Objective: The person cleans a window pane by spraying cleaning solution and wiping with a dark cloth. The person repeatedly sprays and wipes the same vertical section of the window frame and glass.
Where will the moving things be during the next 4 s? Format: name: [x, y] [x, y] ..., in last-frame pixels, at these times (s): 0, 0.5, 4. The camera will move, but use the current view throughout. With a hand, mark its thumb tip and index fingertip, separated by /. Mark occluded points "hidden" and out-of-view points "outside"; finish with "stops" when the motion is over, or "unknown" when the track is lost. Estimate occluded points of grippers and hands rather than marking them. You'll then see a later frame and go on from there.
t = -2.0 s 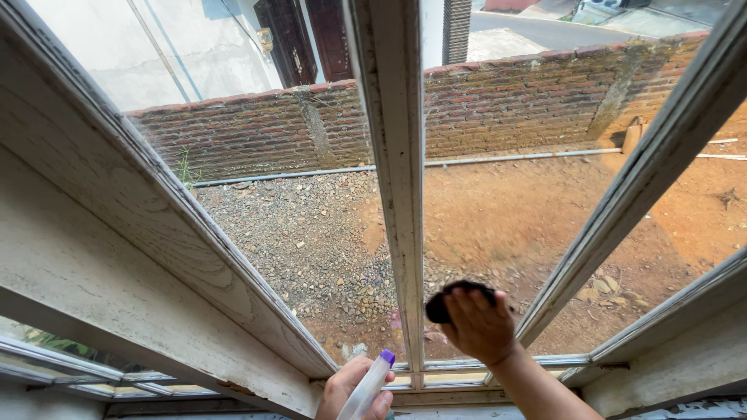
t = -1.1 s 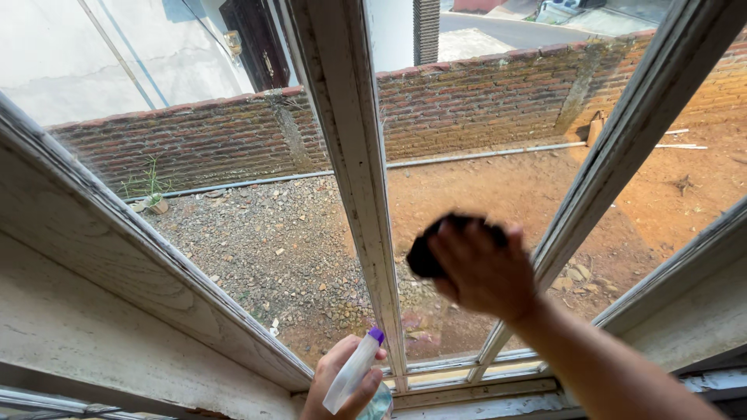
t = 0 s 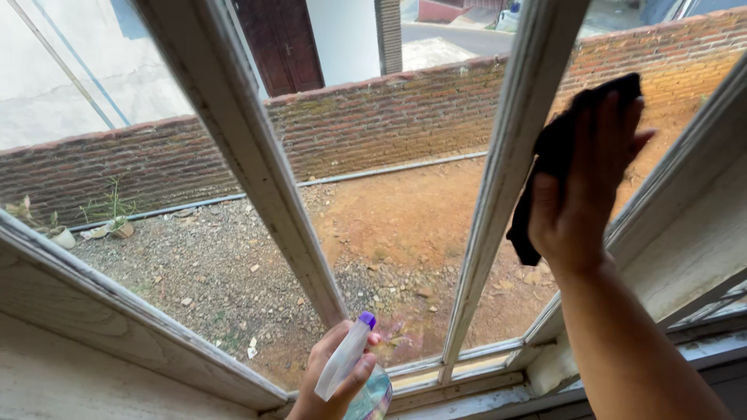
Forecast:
black cloth: [570, 157] [523, 250] [642, 100]
spray bottle with purple nozzle: [355, 373] [397, 369] [473, 359]
left hand: [370, 361]/[373, 343] [412, 353]/[411, 337] [495, 325]/[484, 312]
right hand: [539, 184]/[577, 128] [501, 274]/[510, 242] [589, 129]/[637, 58]

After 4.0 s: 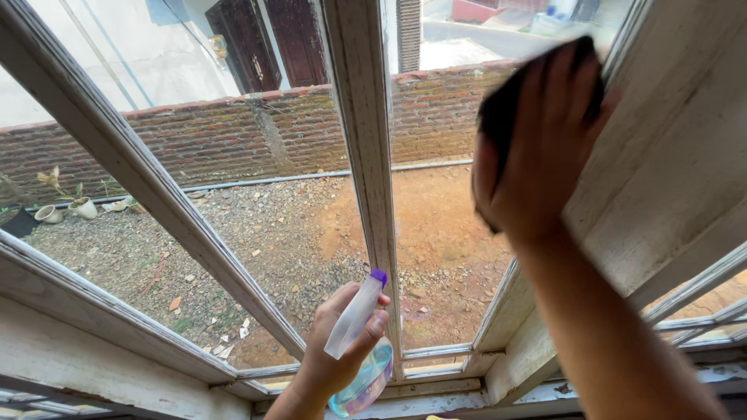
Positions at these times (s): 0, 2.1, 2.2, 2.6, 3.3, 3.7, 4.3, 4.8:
black cloth: [531, 117] hidden hidden [419, 263] [506, 97] [475, 258] [446, 110] [433, 230]
spray bottle with purple nozzle: [360, 346] [356, 364] [353, 366] [350, 366] [351, 367] [355, 358] [344, 341] [339, 343]
left hand: [384, 318]/[383, 306] [378, 336]/[379, 322] [376, 338]/[377, 325] [372, 339]/[373, 328] [373, 346]/[373, 337] [373, 347]/[373, 339] [368, 321]/[369, 313] [358, 323]/[361, 311]

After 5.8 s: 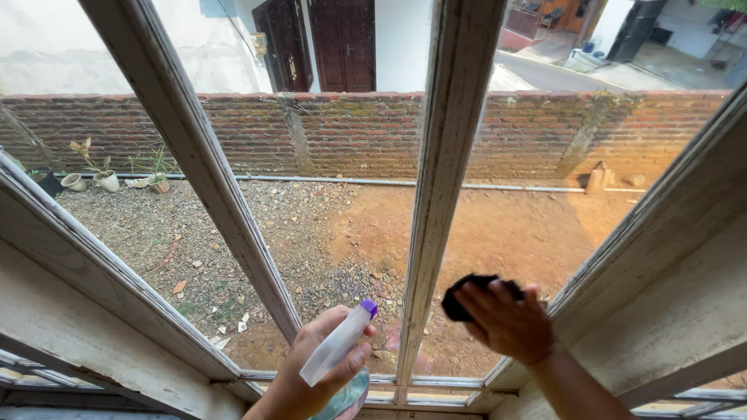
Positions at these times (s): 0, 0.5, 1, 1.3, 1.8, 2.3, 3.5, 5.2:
black cloth: [479, 295] [553, 67] [466, 296] [523, 183] [475, 267] [553, 55] [547, 106] hidden
spray bottle with purple nozzle: [341, 364] [329, 374] [335, 376] [330, 375] [330, 373] [350, 376] [500, 285] [627, 378]
left hand: [368, 349]/[369, 339] [354, 363]/[354, 347] [360, 375]/[358, 361] [356, 374]/[354, 362] [355, 375]/[355, 363] [374, 370]/[375, 353] [562, 267]/[537, 213] unknown
right hand: [461, 317]/[458, 283] [536, 71]/outside [451, 312]/[453, 285] [504, 201]/[516, 162] [449, 288]/[458, 261] [493, 126]/[524, 55] [481, 168]/[531, 113] [608, 385]/[581, 318]

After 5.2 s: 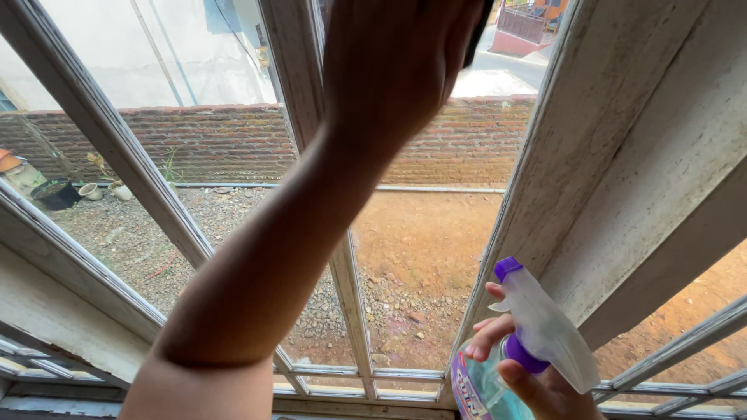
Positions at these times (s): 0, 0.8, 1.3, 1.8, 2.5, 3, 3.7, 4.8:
black cloth: hidden [416, 66] [413, 271] [554, 42] [461, 157] [451, 202] [439, 254] [510, 56]
spray bottle with purple nozzle: [519, 356] [530, 376] [535, 378] [537, 375] [545, 388] [536, 386] [521, 383] [513, 376]
right hand: [497, 361]/[491, 304] [502, 379]/[502, 324] [514, 384]/[503, 327] [515, 382]/[503, 330] [519, 392]/[513, 342] [512, 398]/[503, 341] [497, 390]/[491, 338] [491, 388]/[482, 330]

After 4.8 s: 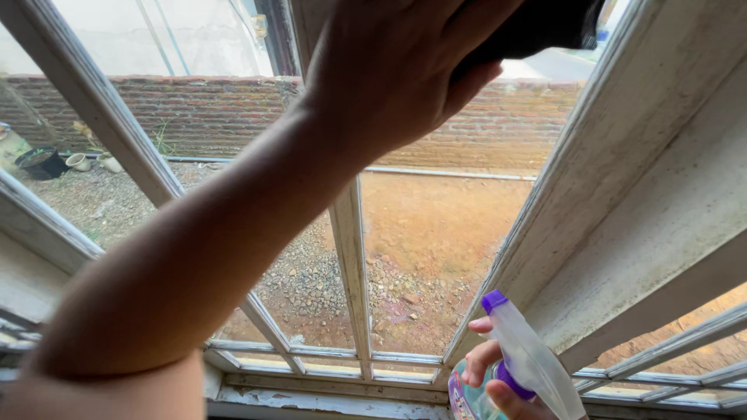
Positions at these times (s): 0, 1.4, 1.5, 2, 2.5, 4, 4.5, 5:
black cloth: [537, 29] [410, 280] [407, 271] [407, 230] [526, 83] hidden hidden [466, 52]
spray bottle with purple nozzle: [514, 371] [529, 362] [520, 353] [506, 333] [545, 357] [534, 381] [523, 375] [515, 370]
left hand: [490, 91]/[516, 1] [410, 296]/[420, 275] [411, 293]/[415, 269] [422, 258]/[417, 222] [518, 145]/[526, 87] unknown
right hand: [491, 383]/[483, 323] [516, 362]/[505, 306] [510, 352]/[498, 302] [493, 327]/[484, 282] [534, 358]/[519, 295] [517, 390]/[498, 337] [503, 378]/[487, 340] [496, 379]/[475, 347]

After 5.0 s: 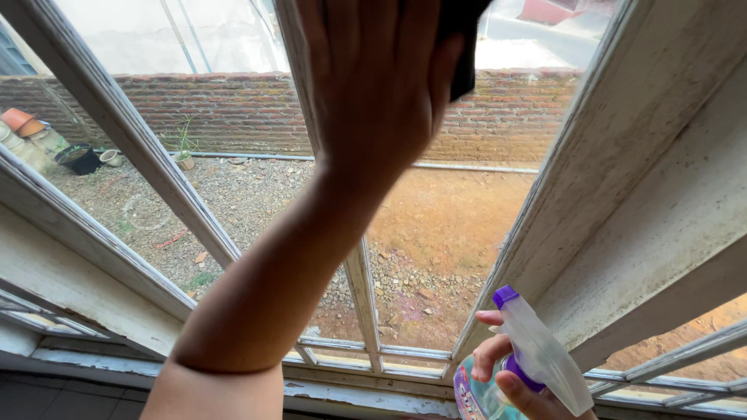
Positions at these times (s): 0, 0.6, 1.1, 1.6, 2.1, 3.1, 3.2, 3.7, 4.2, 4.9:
black cloth: [465, 35] [408, 209] [584, 46] [470, 271] [475, 74] [430, 99] [425, 117] [465, 307] [427, 138] [436, 249]
spray bottle with purple nozzle: [518, 364] [514, 367] [528, 371] [528, 379] [518, 376] [511, 374] [514, 375] [526, 379] [523, 384] [518, 383]
left hand: [455, 64]/outside [430, 235]/[413, 199] [577, 79]/outside [468, 289]/[483, 261] [468, 112]/[455, 48] [440, 157]/[421, 103] [446, 172]/[432, 118] [442, 317]/[475, 306] [439, 192]/[445, 143] [426, 272]/[443, 242]
right hand: [498, 373]/[479, 340] [493, 372]/[482, 319] [505, 379]/[488, 335] [506, 387]/[491, 330] [497, 387]/[484, 330] [488, 383]/[472, 330] [492, 383]/[479, 327] [504, 388]/[491, 335] [500, 391]/[487, 332] [496, 394]/[480, 344]

